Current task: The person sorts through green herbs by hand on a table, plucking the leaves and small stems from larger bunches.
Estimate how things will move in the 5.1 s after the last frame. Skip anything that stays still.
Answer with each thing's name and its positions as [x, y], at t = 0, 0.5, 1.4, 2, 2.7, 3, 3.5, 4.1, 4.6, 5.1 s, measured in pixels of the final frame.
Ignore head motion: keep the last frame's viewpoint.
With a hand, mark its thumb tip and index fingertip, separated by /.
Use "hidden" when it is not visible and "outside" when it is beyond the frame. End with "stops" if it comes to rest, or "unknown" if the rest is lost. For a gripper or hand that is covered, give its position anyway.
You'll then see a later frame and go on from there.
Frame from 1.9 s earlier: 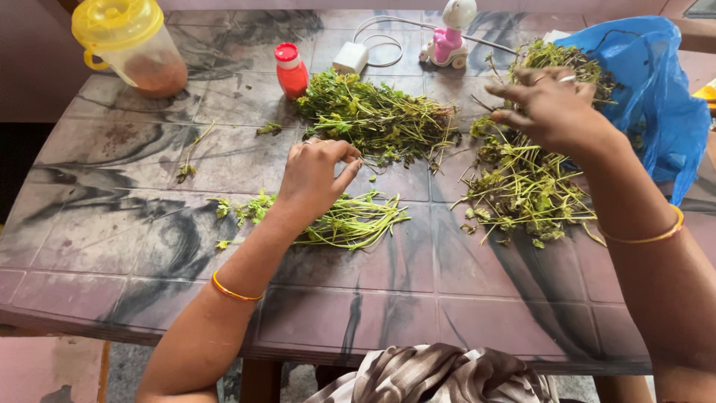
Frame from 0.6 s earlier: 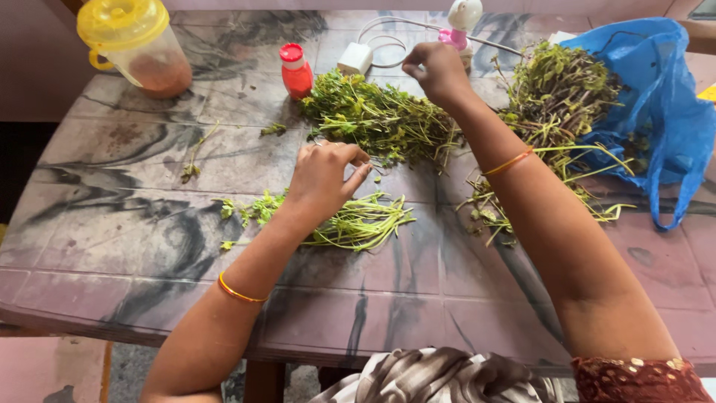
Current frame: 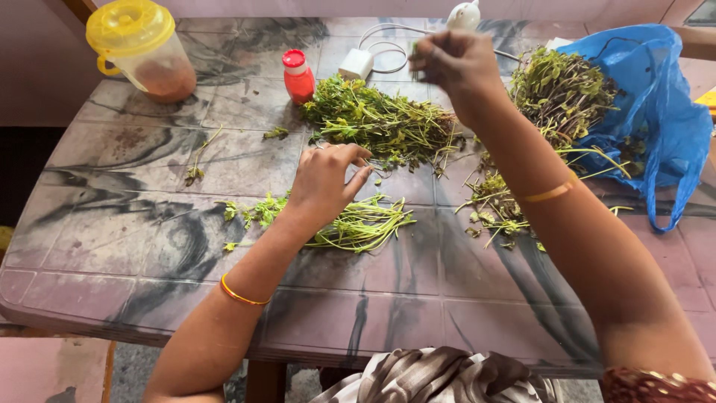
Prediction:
left hand: [369, 170]/[365, 159] [341, 146]/[338, 139] [350, 163]/[349, 151] [352, 146]/[348, 128] [363, 140]/[359, 121] [356, 131]/[357, 131] [344, 126]/[343, 120] [356, 126]/[353, 125] [352, 101]/[345, 99] [328, 88]/[321, 90]
right hand: [423, 44]/[419, 48] [347, 194]/[333, 188] [420, 145]/[412, 135] [436, 116]/[432, 104] [428, 119]/[426, 114] [434, 112]/[431, 110] [446, 105]/[442, 101] [417, 140]/[412, 139] [401, 134]/[407, 116] [433, 105]/[431, 97]

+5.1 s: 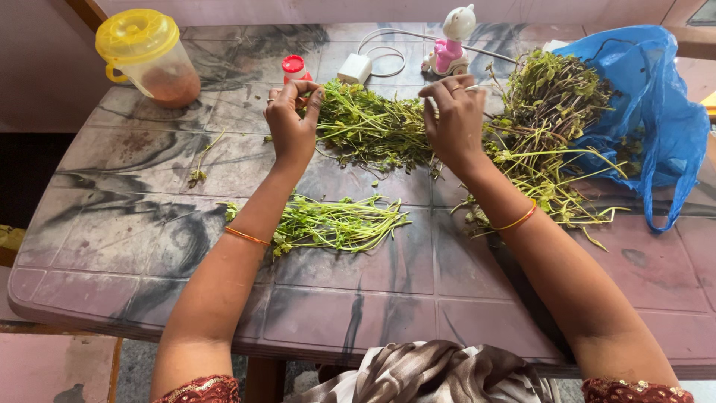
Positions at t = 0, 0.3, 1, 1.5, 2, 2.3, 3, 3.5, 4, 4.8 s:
long forked herb sprig: hidden hidden [444, 122] [464, 180] [445, 181] [444, 169] [449, 166] [453, 163] [458, 165] [521, 153]
left hand: [322, 91]/[315, 92] [334, 91]/[327, 91] [285, 83]/[288, 79] [367, 165]/[405, 191] [373, 177]/[384, 174] [352, 146]/[363, 148] [375, 162]/[376, 147] [371, 167]/[372, 142] [372, 160]/[378, 150] [439, 218]/[435, 212]
right hand: [424, 105]/[422, 97] [379, 144]/[369, 125] [458, 128]/[447, 120] [482, 181]/[473, 171] [468, 184]/[474, 165] [468, 182]/[474, 173] [475, 178]/[480, 170] [478, 175]/[484, 166] [482, 177]/[483, 169] [561, 134]/[547, 140]

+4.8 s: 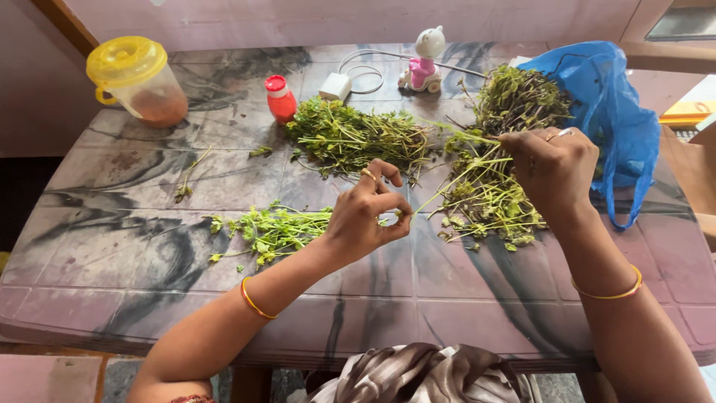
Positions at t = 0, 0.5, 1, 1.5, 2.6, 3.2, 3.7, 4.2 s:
long forked herb sprig: [479, 157] [561, 68] [414, 196] [384, 218] hidden hidden hidden hidden
left hand: [408, 221]/[404, 214] [480, 211]/[469, 199] [397, 208]/[420, 187] [373, 227]/[371, 219] [349, 230]/[358, 232] [322, 211]/[322, 206] [329, 195]/[327, 189] [316, 187]/[313, 186]
right hand: [514, 139]/[502, 145] [585, 110]/[575, 107] [425, 202]/[424, 202] [409, 230]/[398, 219] [472, 189]/[480, 193] [486, 184]/[493, 184] [403, 155]/[406, 157] [355, 125]/[361, 125]

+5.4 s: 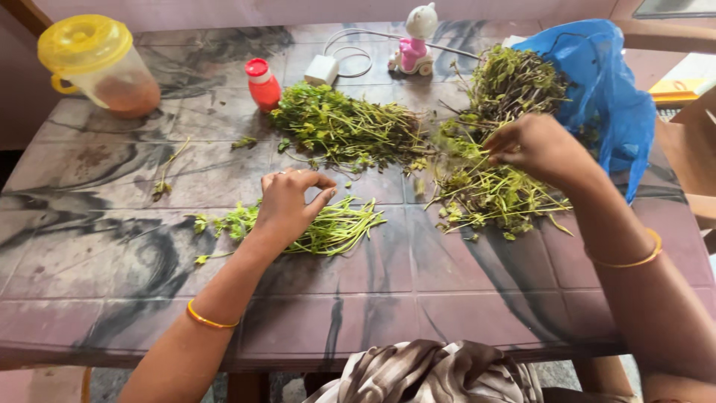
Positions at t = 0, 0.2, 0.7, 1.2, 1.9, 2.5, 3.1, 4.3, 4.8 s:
left hand: [332, 192]/[330, 189] [333, 192]/[331, 187] outside/[563, 400] outside [366, 190]/[358, 184] [327, 117]/[338, 113] [340, 123]/[339, 120] [285, 182]/[291, 172] [318, 218]/[323, 205]
right hand: [495, 159]/[485, 146] [517, 140]/[505, 131] [499, 156]/[500, 150] [490, 148]/[498, 141] [488, 149]/[497, 144] [398, 145]/[401, 144] [380, 135]/[380, 119] [399, 148]/[396, 145] [366, 135]/[365, 132]

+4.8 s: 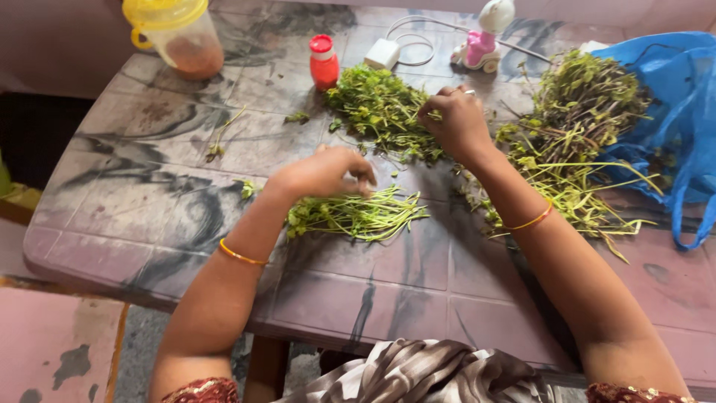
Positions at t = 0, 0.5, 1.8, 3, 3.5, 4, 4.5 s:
small thin herb sprig: hidden [394, 150] [367, 155] [387, 167] [376, 156] [377, 154] [426, 130]
left hand: [362, 199]/[369, 186] [324, 173]/[318, 164] [352, 157]/[357, 150] [382, 185]/[388, 173] [341, 151]/[352, 145] [386, 166]/[388, 137] [391, 148]/[399, 125]
right hand: [422, 120]/[422, 117] [400, 147]/[403, 148] [387, 166]/[391, 162] [398, 183]/[400, 177] [394, 187]/[396, 183] [385, 203]/[395, 158] [448, 144]/[445, 133]

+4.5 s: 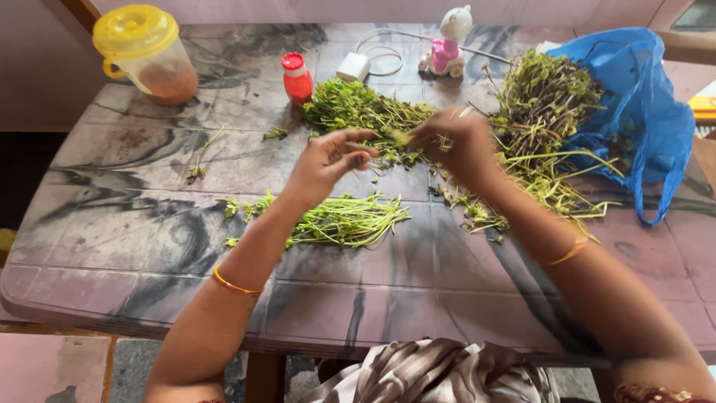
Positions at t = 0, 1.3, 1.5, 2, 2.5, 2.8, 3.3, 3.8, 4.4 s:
herb sprig with yellowed leaves: hidden hidden hidden hidden [426, 87] [430, 89] [421, 77] [408, 89] [402, 108]
left hand: [366, 157]/[372, 135] [416, 359]/[432, 343] [422, 355]/[436, 342] [420, 190]/[421, 176] [373, 92]/[370, 61] [374, 104]/[375, 86] [361, 76]/[360, 76] [390, 81]/[394, 96] [378, 84]/[381, 91]
right hand: [419, 149]/[416, 139] [406, 103]/[403, 99] [394, 105]/[395, 102] [407, 104]/[403, 98] [427, 77]/[425, 72] [430, 78]/[426, 74] [436, 65]/[431, 60] [429, 76]/[425, 66] [421, 100]/[417, 81]

